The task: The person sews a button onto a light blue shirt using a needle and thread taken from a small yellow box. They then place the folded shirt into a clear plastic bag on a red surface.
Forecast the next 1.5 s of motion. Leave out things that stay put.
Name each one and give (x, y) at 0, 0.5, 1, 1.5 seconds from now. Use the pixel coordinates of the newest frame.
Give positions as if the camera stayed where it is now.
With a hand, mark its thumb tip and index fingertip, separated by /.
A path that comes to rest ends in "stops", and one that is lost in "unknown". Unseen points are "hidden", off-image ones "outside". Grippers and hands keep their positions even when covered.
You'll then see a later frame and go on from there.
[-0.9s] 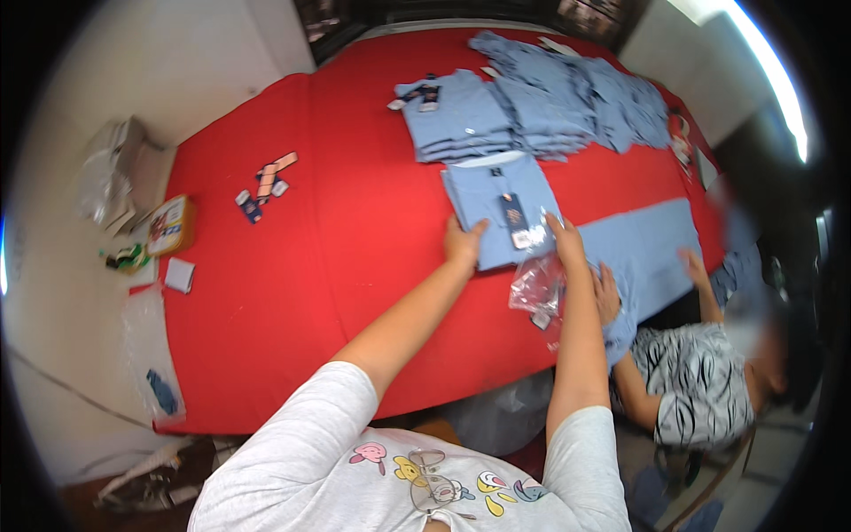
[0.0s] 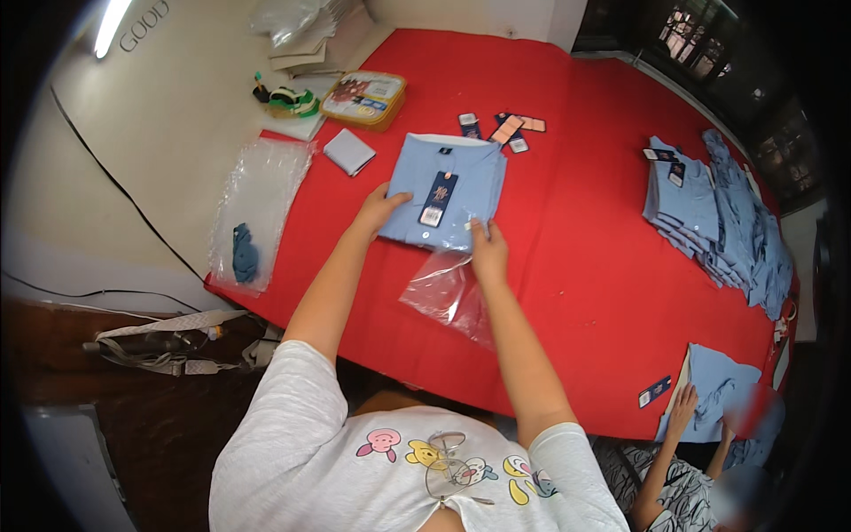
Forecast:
folded light blue shirt with tag: (443, 193) (441, 190) (420, 301) (401, 358)
clear plastic bag: (449, 295) (463, 316) (444, 410) (435, 465)
left hand: (411, 194)/(402, 188) (398, 218)/(400, 228) (380, 327)/(377, 325) (401, 448)/(409, 387)
right hand: (477, 219)/(488, 221) (488, 239)/(492, 246) (456, 362)/(457, 368) (482, 462)/(482, 442)

